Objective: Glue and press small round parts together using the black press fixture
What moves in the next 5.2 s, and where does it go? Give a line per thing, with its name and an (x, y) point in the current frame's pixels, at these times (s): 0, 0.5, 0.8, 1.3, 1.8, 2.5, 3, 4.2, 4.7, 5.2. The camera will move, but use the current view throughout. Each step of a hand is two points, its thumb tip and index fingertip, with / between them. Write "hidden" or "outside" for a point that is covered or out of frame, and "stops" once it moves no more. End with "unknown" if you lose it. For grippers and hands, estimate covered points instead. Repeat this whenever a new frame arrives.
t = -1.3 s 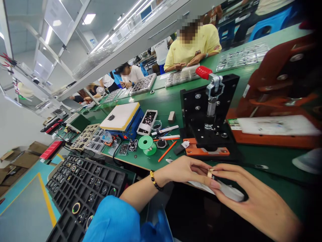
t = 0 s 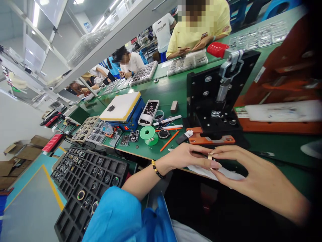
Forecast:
left hand: (220, 169)/(220, 157) (220, 169)/(219, 157) (220, 168)/(218, 155) (221, 177)/(220, 156) (220, 175)/(218, 154) (220, 167)/(220, 156) (206, 147)/(215, 153) (198, 144)/(207, 150) (200, 142)/(207, 155) unknown
right hand: (215, 166)/(213, 157) (215, 168)/(213, 159) (216, 168)/(213, 159) (219, 170)/(218, 159) (219, 169)/(217, 159) (216, 167)/(213, 156) (208, 160)/(210, 154) (201, 157)/(205, 153) stops

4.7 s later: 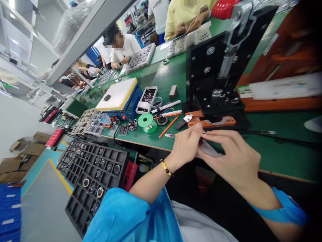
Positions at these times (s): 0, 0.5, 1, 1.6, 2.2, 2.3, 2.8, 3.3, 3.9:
rose-gold round watch case: hidden hidden hidden hidden hidden (197, 135) (206, 134) (206, 137) (205, 138)
black watch back with yellow battery: hidden hidden hidden hidden hidden (199, 137) (210, 136) (210, 139) (210, 142)
right hand: (198, 140)/(203, 136) (198, 140)/(202, 136) (198, 141)/(203, 136) (199, 141)/(203, 137) (199, 142)/(202, 136) (199, 142)/(205, 133) (206, 143)/(212, 132) (207, 148)/(211, 137) (207, 149)/(211, 138)

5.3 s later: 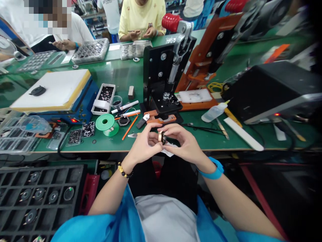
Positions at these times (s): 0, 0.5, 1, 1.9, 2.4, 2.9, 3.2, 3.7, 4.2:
left hand: (163, 146)/(162, 129) (164, 146)/(163, 128) (162, 143)/(163, 128) (168, 141)/(165, 129) (166, 142)/(166, 131) (167, 143)/(165, 132) (167, 143)/(165, 133) stops
right hand: (162, 146)/(164, 136) (162, 149)/(165, 136) (163, 149)/(162, 133) (166, 140)/(165, 131) (167, 142)/(162, 131) (173, 136)/(162, 131) (167, 140)/(163, 132) (167, 141)/(165, 132) (166, 143)/(165, 132)

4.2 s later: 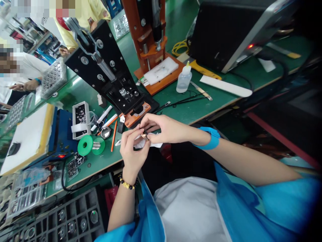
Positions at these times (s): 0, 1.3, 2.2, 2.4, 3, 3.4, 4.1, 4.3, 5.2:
rose-gold round watch case: (143, 136) (142, 135) (143, 135) (143, 135) (143, 135) (140, 130) (138, 132) stops
left hand: (148, 138)/(144, 130) (148, 138)/(142, 130) (151, 140)/(142, 131) (151, 140)/(142, 131) (151, 140)/(140, 130) (150, 138)/(138, 122) (150, 138)/(138, 126) stops
right hand: (147, 140)/(141, 130) (147, 140)/(140, 130) (148, 141)/(141, 130) (148, 140)/(141, 130) (149, 139)/(141, 130) (141, 132)/(139, 128) (141, 130)/(140, 129) stops

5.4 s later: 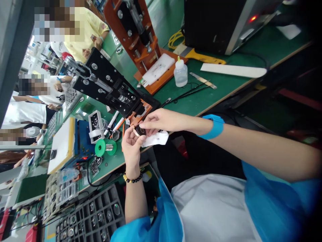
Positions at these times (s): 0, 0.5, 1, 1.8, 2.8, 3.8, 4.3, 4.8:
rose-gold round watch case: (137, 132) (134, 131) (139, 135) (141, 136) (140, 136) (146, 137) (145, 135) (141, 135)
black watch back with yellow battery: (141, 130) (138, 130) (143, 134) (145, 136) (145, 136) (149, 137) (148, 134) (145, 134)
left hand: (145, 135)/(136, 125) (138, 134)/(137, 126) (150, 139)/(141, 128) (152, 142)/(144, 123) (150, 143)/(145, 125) (153, 143)/(144, 126) (153, 141)/(142, 127) (148, 138)/(143, 124)
right hand: (138, 127)/(144, 130) (144, 134)/(135, 120) (147, 138)/(135, 132) (149, 139)/(137, 133) (151, 138)/(133, 122) (153, 140)/(142, 132) (153, 136)/(142, 134) (152, 135)/(140, 133)

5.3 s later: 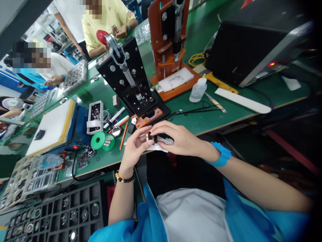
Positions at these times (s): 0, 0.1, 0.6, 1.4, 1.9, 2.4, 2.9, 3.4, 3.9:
rose-gold round watch case: (148, 137) (148, 137) (149, 137) (148, 138) (145, 139) (146, 142) (144, 146) (138, 148) (137, 142)
black watch back with yellow battery: (153, 137) (153, 138) (154, 139) (154, 138) (156, 133) (162, 128) (167, 129) (173, 121) (176, 126)
left hand: (154, 142)/(151, 128) (153, 142)/(151, 128) (152, 142)/(151, 130) (150, 142)/(150, 130) (144, 140)/(146, 129) (144, 144)/(148, 133) (141, 148)/(148, 137) (132, 149)/(143, 139) (131, 142)/(140, 130)
right hand: (158, 141)/(151, 137) (158, 141)/(151, 137) (160, 142)/(151, 136) (160, 144)/(152, 134) (158, 143)/(154, 128) (164, 136)/(157, 121) (171, 135)/(161, 121) (178, 127)/(166, 116) (182, 134)/(168, 117)

